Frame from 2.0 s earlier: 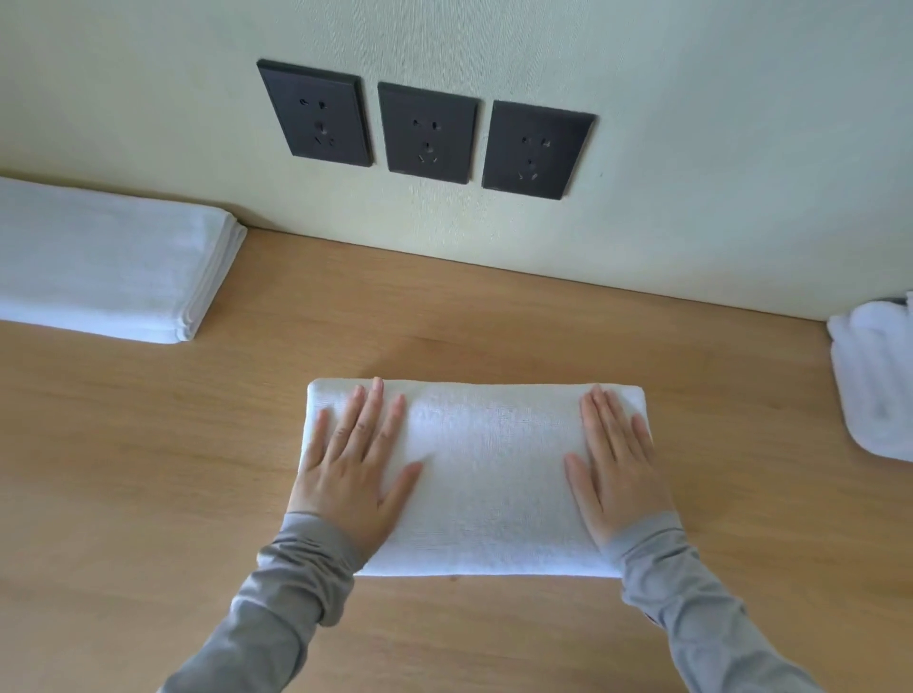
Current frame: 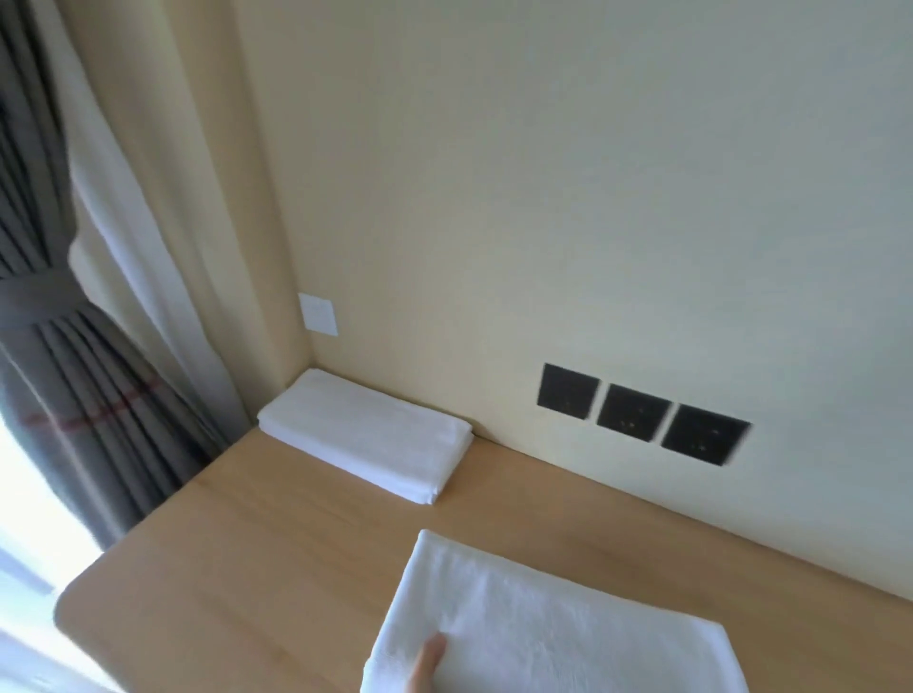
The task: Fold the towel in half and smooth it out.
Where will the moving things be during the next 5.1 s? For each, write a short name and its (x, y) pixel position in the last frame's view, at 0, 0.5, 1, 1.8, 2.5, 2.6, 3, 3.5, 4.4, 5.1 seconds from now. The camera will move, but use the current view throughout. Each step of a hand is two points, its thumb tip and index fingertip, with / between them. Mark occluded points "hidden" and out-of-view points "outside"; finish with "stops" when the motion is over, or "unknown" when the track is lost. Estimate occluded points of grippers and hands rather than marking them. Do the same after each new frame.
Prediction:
plain white folded towel: hidden (352, 361) (345, 399) (346, 401) (350, 404) (349, 402) (333, 393) (333, 393) (333, 393) hidden

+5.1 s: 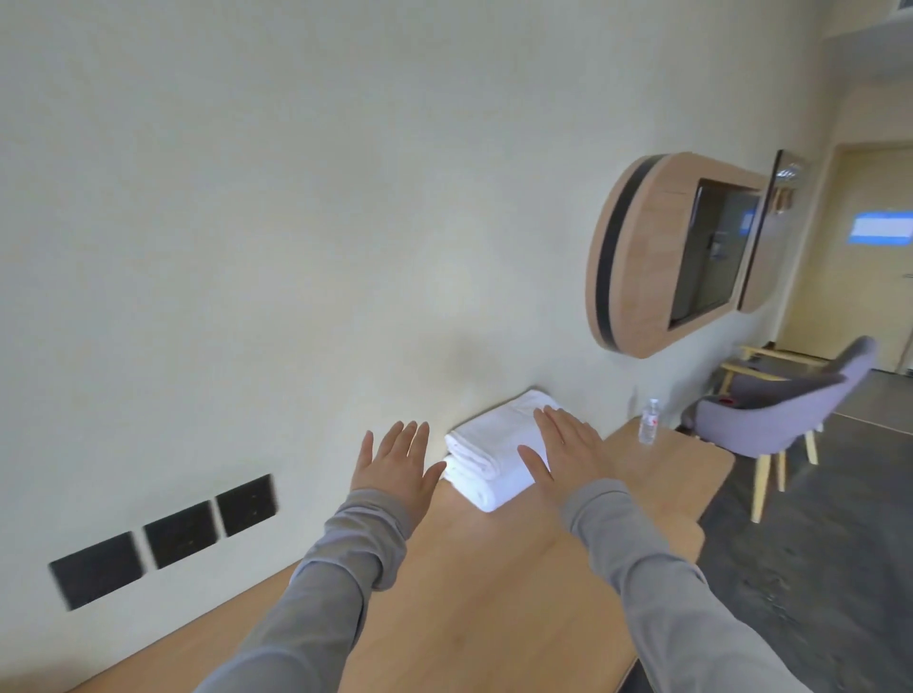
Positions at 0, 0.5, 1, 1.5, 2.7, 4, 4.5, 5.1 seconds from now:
white towel with embossed hotel lettering: (502, 430) (502, 430) (502, 430) (502, 430) (516, 428) outside hidden hidden
left hand: (437, 453)/(423, 413) (545, 392)/(532, 366) (577, 391)/(557, 369) (551, 434)/(527, 420) (501, 430)/(505, 445) outside unknown
right hand: (523, 442)/(536, 404) (613, 394)/(622, 367) (660, 385)/(659, 363) (605, 413)/(599, 395) (549, 406)/(553, 415) (396, 509)/(394, 511) outside outside

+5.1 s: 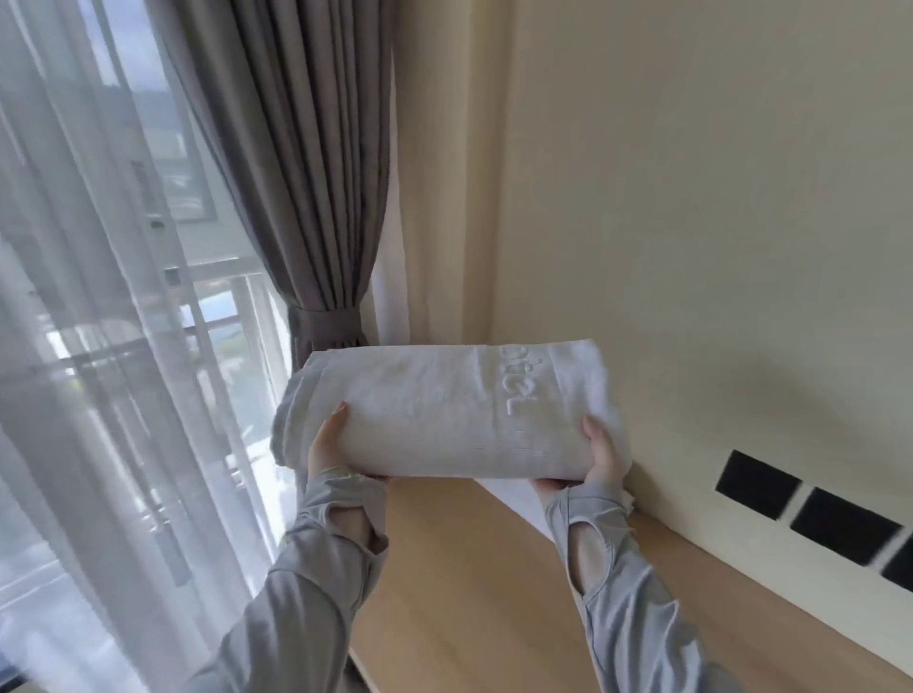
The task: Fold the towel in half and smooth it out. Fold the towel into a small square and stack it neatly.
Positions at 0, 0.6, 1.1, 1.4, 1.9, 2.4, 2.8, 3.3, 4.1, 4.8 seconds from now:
white towel with embossed hotel lettering: (449, 412) (512, 347) (519, 409) (524, 404) (528, 410) (513, 387) (513, 387) (513, 387) (513, 387) hidden
left hand: (355, 397)/(357, 409) (476, 343)/(480, 357) (450, 389)/(463, 407) (495, 380)/(481, 393) (494, 379)/(486, 387) (532, 397)/(537, 376) (507, 397)/(514, 380) (508, 401)/(514, 383) (661, 369)/(684, 350) unknown
right hand: (577, 409)/(567, 409) (596, 393)/(601, 395) (601, 474)/(604, 489) (604, 428)/(609, 461) (615, 443)/(620, 458) (555, 405)/(569, 397) (569, 428)/(596, 427) (586, 440)/(615, 435) (689, 412)/(754, 394) unknown

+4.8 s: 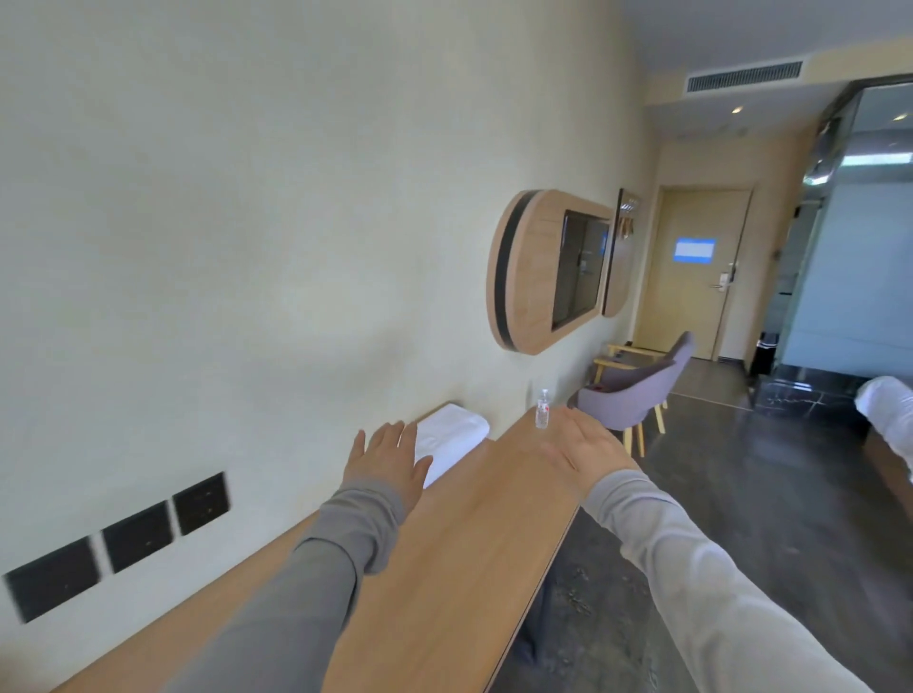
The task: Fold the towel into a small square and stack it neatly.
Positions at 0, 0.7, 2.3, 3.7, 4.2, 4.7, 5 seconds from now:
white towel with embossed block logo: (442, 440) (442, 440) (442, 440) (437, 441) (427, 414) (396, 408) (376, 429)
left hand: (425, 449)/(411, 415) (489, 366)/(477, 348) (431, 381)/(413, 373) (422, 444)/(424, 465) (416, 417)/(419, 440) (401, 418)/(404, 448) (394, 452)/(397, 493)
right hand: (544, 437)/(552, 399) (575, 368)/(581, 348) (466, 368)/(460, 359) (463, 415)/(464, 426) (454, 387)/(448, 395) (422, 376)/(416, 384) (398, 384)/(388, 395)

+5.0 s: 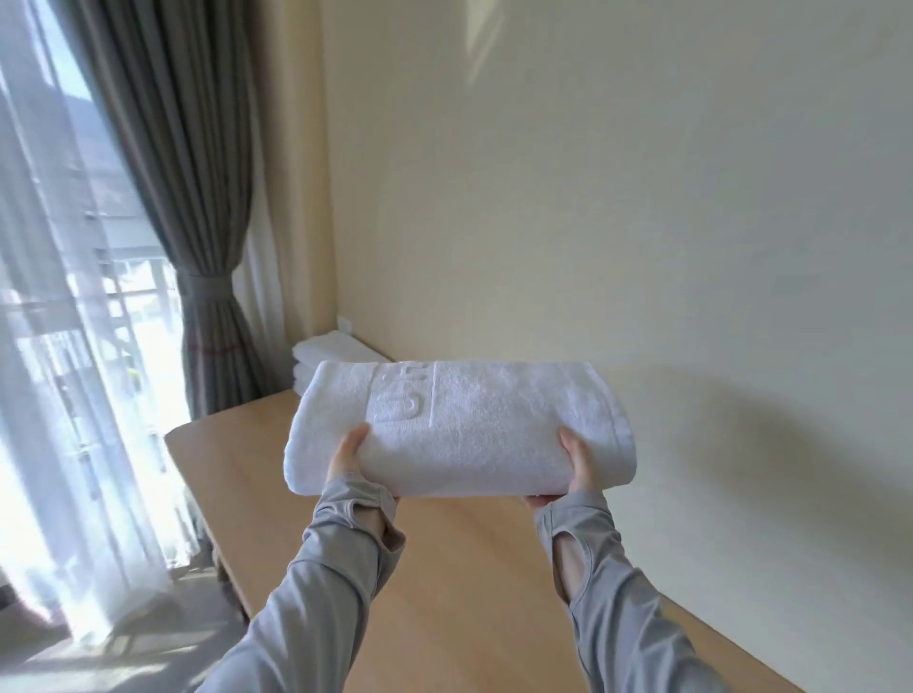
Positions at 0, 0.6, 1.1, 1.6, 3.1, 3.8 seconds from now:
white towel with embossed block logo: (461, 429) (229, 331) (171, 289) (146, 264) (329, 327) (329, 330)
left hand: (369, 419)/(360, 460) (149, 332)/(152, 351) (99, 289)/(108, 301) (102, 263)/(105, 271) (308, 320)/(313, 338) (312, 318)/(311, 329)
right hand: (551, 427)/(551, 437) (315, 322)/(327, 341) (242, 280)/(251, 291) (208, 269)/(218, 279) (344, 342)/(364, 361) (366, 355)/(372, 360)

